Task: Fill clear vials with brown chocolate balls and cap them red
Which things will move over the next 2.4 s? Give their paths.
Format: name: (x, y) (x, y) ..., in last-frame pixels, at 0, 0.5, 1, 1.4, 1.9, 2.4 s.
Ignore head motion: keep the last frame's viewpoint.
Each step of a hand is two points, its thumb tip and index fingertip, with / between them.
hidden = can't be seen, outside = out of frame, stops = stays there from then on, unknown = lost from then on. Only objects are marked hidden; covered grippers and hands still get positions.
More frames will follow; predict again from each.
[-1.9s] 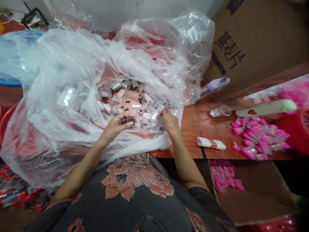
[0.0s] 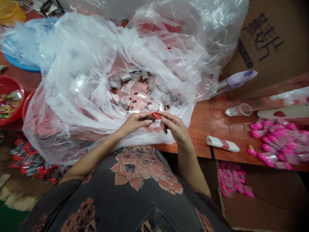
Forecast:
clear vial of chocolate balls: (151, 119) (147, 121) (145, 123) (139, 124) (124, 116) (132, 119)
red cap: (156, 116) (152, 114) (148, 116) (140, 116) (126, 109) (131, 111)
left hand: (153, 122)/(157, 114) (150, 116)/(154, 117) (147, 111)/(150, 118) (138, 110)/(143, 117) (119, 102)/(130, 111) (127, 101)/(137, 114)
right hand: (162, 118)/(156, 112) (153, 120)/(149, 112) (143, 129)/(146, 114) (140, 127)/(140, 113) (136, 102)/(134, 101) (134, 112)/(131, 109)

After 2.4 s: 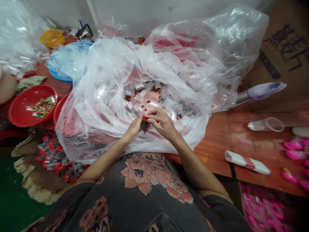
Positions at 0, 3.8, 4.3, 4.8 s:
left hand: (141, 109)/(149, 121) (146, 91)/(146, 92) (146, 89)/(149, 86) (149, 93)/(152, 89)

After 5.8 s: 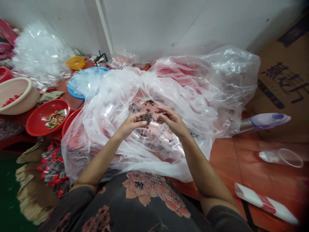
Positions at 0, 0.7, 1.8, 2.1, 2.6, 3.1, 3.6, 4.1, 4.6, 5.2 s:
clear vial of chocolate balls: (147, 118) (121, 113) (142, 121) (141, 121) (144, 123) (141, 124) (136, 136) (139, 141) (140, 141) (130, 137)
handful of red caps: hidden hidden hidden hidden hidden hidden (157, 114) (144, 132) stops
left hand: (148, 122)/(151, 115) (125, 116)/(124, 110) (144, 121)/(142, 118) (144, 122)/(142, 120) (146, 123)/(144, 122) (143, 123)/(142, 121) (138, 139)/(138, 133) (142, 145)/(144, 137) (142, 146)/(143, 137) (126, 133)/(132, 133)
right hand: (159, 115)/(155, 107) (135, 110)/(131, 109) (178, 100)/(176, 100) (210, 71)/(220, 63) (189, 83)/(188, 83) unknown

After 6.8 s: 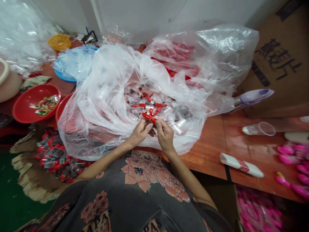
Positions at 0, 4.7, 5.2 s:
left hand: (153, 123)/(153, 121) (114, 124)/(115, 115) (137, 139)/(139, 128)
right hand: (157, 121)/(152, 117) (187, 143)/(196, 134) (185, 143)/(190, 137)

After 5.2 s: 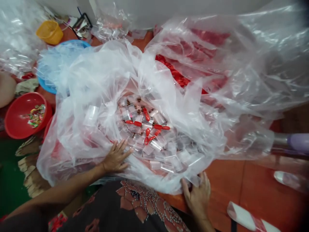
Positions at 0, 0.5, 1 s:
large white plastic bag of vials: (128, 122) (126, 125) (104, 150)
left hand: (128, 164)/(132, 150) (127, 163)/(132, 155) (112, 180)/(122, 168)
right hand: (183, 180)/(191, 170) (181, 174)/(189, 164) (260, 199)/(280, 145)

